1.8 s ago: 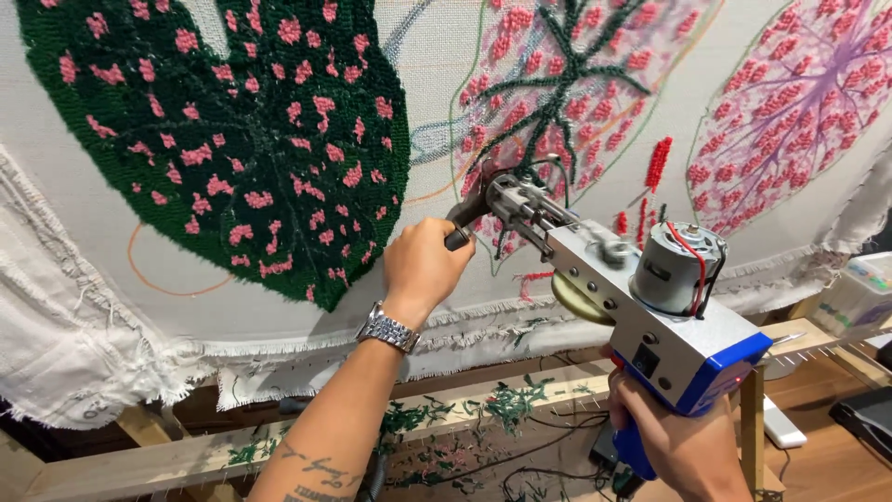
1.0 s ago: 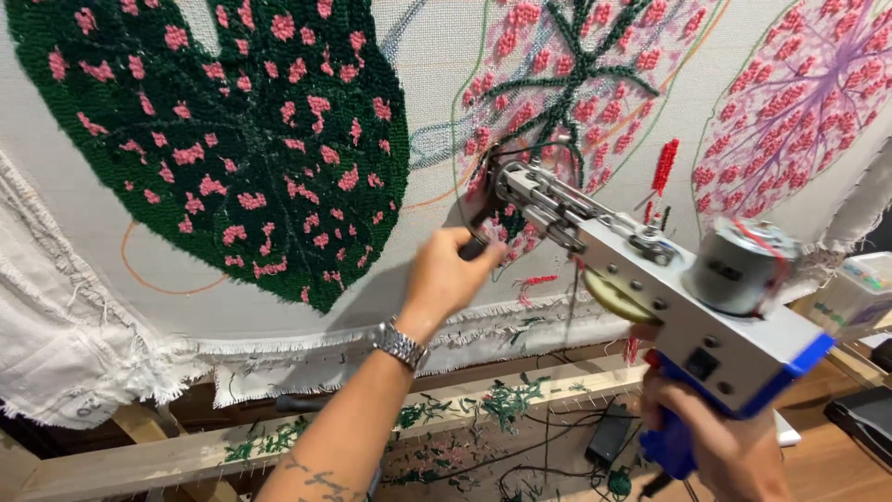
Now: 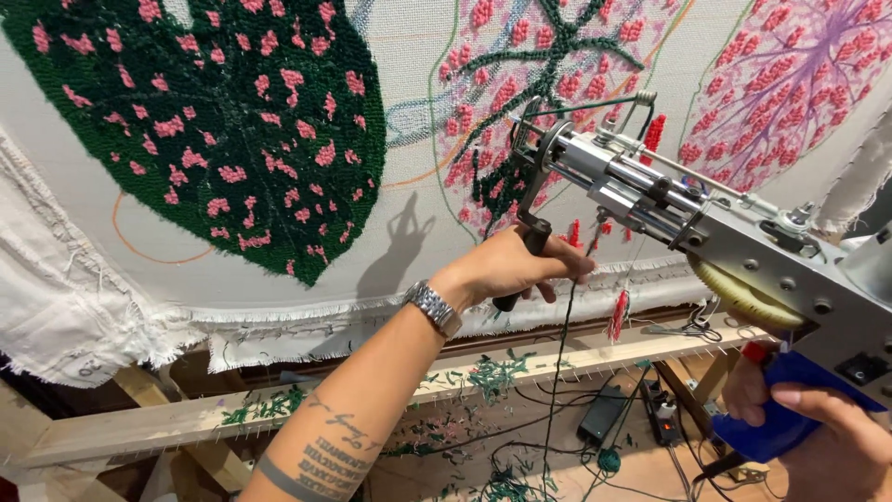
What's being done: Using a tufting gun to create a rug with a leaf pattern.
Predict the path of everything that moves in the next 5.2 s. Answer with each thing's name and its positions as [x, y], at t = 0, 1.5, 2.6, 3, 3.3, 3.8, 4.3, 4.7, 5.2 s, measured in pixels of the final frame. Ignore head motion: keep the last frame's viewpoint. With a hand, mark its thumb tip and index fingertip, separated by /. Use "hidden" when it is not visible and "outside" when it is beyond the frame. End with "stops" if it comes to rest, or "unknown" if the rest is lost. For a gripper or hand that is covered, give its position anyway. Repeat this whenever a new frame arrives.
silver and blue tufting gun: [774, 279] [726, 280] [731, 263] [712, 259] [670, 249] [623, 254] [616, 242] [622, 228] [706, 256]
dark green yarn strand: [567, 314] [556, 301] [544, 306] [538, 305] [541, 291] [508, 285] [502, 261] [518, 270] [537, 281]
left hand: [584, 269]/[592, 270] [483, 191]/[477, 198] [561, 284]/[556, 287] [558, 281]/[545, 285] [545, 244]/[542, 247] [499, 229]/[487, 239] [477, 220]/[481, 223] [488, 209]/[488, 213] [536, 247]/[559, 229]
right hand: [793, 394]/[752, 344] [733, 382]/[707, 344] [740, 370]/[721, 334] [720, 366]/[696, 321] [673, 343]/[666, 301] [605, 336]/[596, 298] [596, 326]/[590, 305] [602, 316]/[594, 291] [725, 383]/[699, 337]

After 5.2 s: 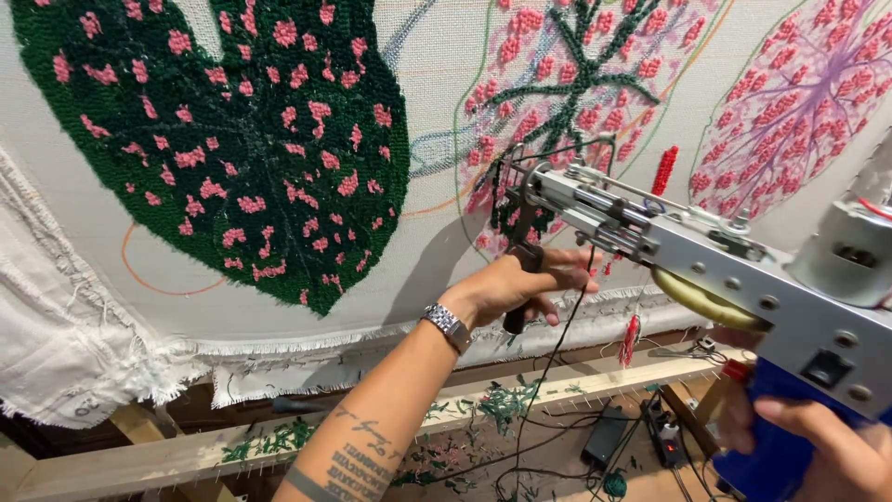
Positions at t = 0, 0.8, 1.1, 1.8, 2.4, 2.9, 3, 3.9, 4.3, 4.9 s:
silver and blue tufting gun: [746, 286] [769, 293] [765, 295] [694, 280] [666, 278] [673, 266] [676, 266] [755, 280] [807, 292] [826, 306]
dark green yarn strand: [574, 310] [575, 328] [574, 333] [549, 306] [555, 306] [579, 301] [579, 300] [594, 305] [625, 314] [626, 323]
left hand: [576, 276]/[593, 257] [586, 313]/[593, 317] [585, 318]/[588, 322] [554, 269]/[551, 269] [530, 253]/[514, 264] [536, 240]/[519, 251] [537, 237]/[521, 248] [591, 266]/[600, 248] [634, 293]/[639, 293] [618, 297]/[635, 289]
right hand: [770, 412]/[736, 365] [809, 416]/[765, 356] [793, 415]/[756, 359] [708, 375]/[696, 325] [667, 366]/[642, 334] [675, 357]/[651, 323] [676, 355]/[653, 320] [778, 404]/[731, 338] [843, 433]/[786, 366] [823, 418]/[765, 374]

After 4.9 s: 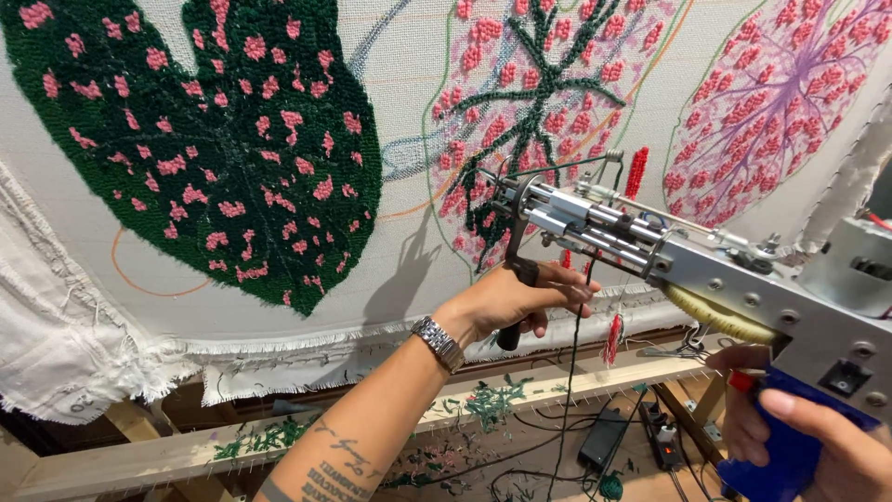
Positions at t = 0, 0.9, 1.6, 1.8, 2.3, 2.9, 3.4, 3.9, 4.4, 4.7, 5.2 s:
silver and blue tufting gun: [767, 296] [751, 308] [712, 286] [708, 283] [681, 276] [716, 278] [700, 274] [638, 272] [608, 284] [612, 280] [620, 276]
dark green yarn strand: [578, 318] [568, 333] [546, 323] [546, 323] [543, 313] [567, 312] [555, 313] [539, 303] [532, 311] stops
left hand: [569, 293]/[587, 285] [563, 310]/[584, 308] [552, 302]/[555, 305] [556, 298]/[550, 304] [547, 284]/[548, 289] [562, 291]/[561, 292] [558, 283]/[558, 286] [510, 263]/[509, 265] [471, 237]/[441, 258] [475, 233]/[443, 255] [478, 228]/[449, 249]
right hand: [772, 406]/[724, 365] [763, 414]/[717, 372] [728, 385]/[710, 368] [719, 381]/[703, 373] [692, 372]/[684, 363] [743, 393]/[707, 366] [719, 379]/[690, 345] [643, 366]/[633, 336] [597, 360]/[586, 334] [600, 355]/[587, 331] [605, 352]/[586, 324]

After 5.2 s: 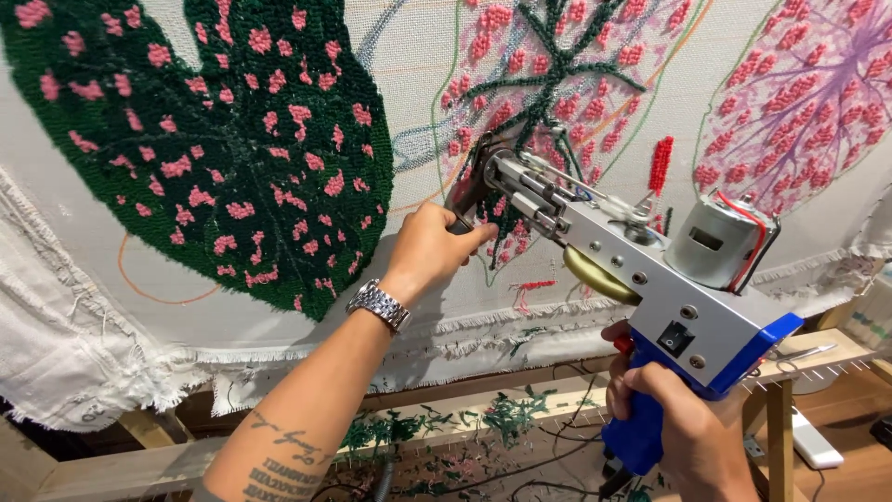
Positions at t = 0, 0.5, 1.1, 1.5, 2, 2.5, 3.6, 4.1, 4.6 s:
silver and blue tufting gun: [651, 286] [650, 296] [806, 318] [843, 319] [778, 306] [754, 297] [632, 282] [650, 274] [670, 274]
dark green yarn strand: [555, 322] [553, 322] [604, 331] [626, 337] [585, 339] [568, 332] [555, 318] [560, 310] [583, 312]
left hand: [494, 233]/[463, 255] [499, 243]/[479, 270] [595, 285]/[609, 257] [613, 292]/[628, 266] [604, 303]/[610, 309] [587, 302]/[589, 307] [510, 244]/[510, 250] [519, 240]/[516, 247] [523, 238]/[527, 239]
right hand: [634, 372]/[612, 339] [645, 391]/[630, 351] [839, 458]/[781, 379] [870, 467]/[797, 387] [806, 434]/[766, 384] [780, 415]/[760, 381] [634, 366]/[637, 338] [658, 364]/[638, 329] [671, 367]/[645, 328]

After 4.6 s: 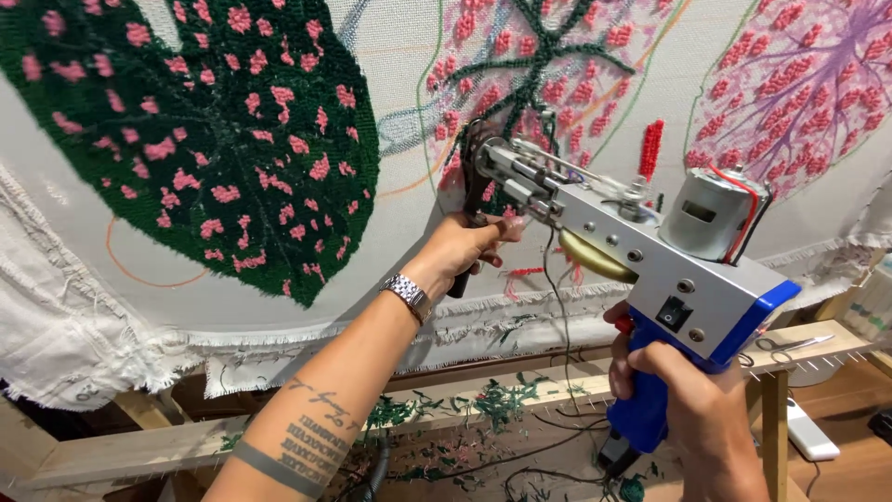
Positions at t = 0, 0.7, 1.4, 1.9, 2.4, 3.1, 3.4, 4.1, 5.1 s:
silver and blue tufting gun: [648, 262] [813, 273] [821, 285] [812, 281] [784, 287] [760, 299] [758, 296] [749, 293] [730, 301]
dark green yarn strand: [560, 300] [607, 312] [604, 310] [654, 314] [640, 301] [608, 312] [603, 314] [599, 311] [578, 316]
left hand: [509, 227]/[513, 229] [606, 267]/[629, 270] [595, 262]/[625, 258] [546, 253]/[524, 236] [460, 170]/[455, 166] [450, 178]/[448, 172] [461, 190]/[447, 175] [455, 169]/[446, 159] [525, 281]/[541, 249]
right hand: [643, 353]/[620, 315] [858, 411]/[777, 350] [859, 428]/[774, 349] [829, 419]/[766, 340] [813, 417]/[737, 345] [787, 419]/[733, 346] [782, 422]/[726, 334] [778, 415]/[723, 351] [763, 416]/[711, 327]

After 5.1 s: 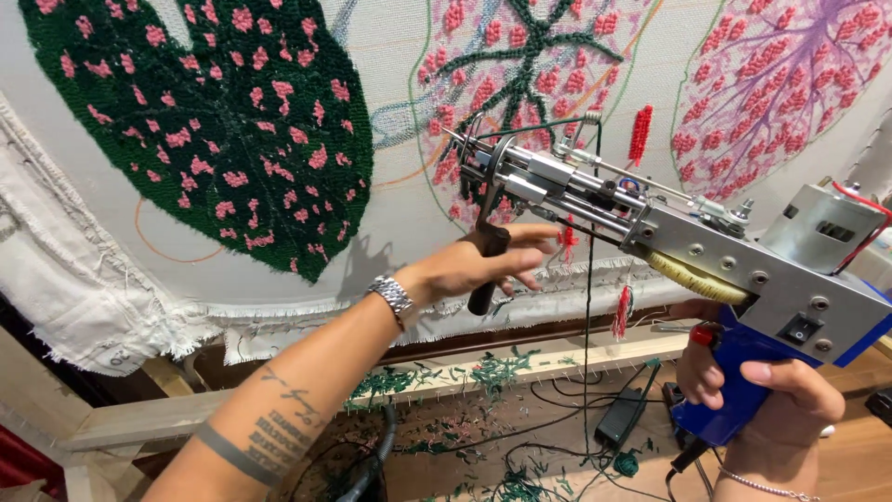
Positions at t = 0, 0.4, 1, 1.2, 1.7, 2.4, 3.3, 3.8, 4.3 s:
silver and blue tufting gun: [734, 265] [739, 284] [735, 296] [736, 300] [735, 309] [736, 299] [748, 235] [739, 230] [722, 222]
dark green yarn strand: [588, 286] [583, 310] [558, 331] [557, 344] [522, 363] [579, 338] [576, 295] [573, 292] [575, 287]
left hand: [536, 251]/[552, 223] [545, 283]/[579, 249] [550, 321]/[578, 309] [556, 333]/[570, 337] [531, 353]/[528, 358] [551, 317]/[573, 304] [561, 248]/[562, 252] [565, 240]/[561, 249] [560, 232]/[553, 243]
right hand: [765, 373]/[718, 293] [776, 387]/[708, 343] [782, 395]/[712, 334] [783, 400]/[713, 340] [787, 401]/[717, 348] [788, 392]/[719, 338] [757, 313]/[757, 304] [742, 303]/[747, 293] [719, 293]/[732, 279]

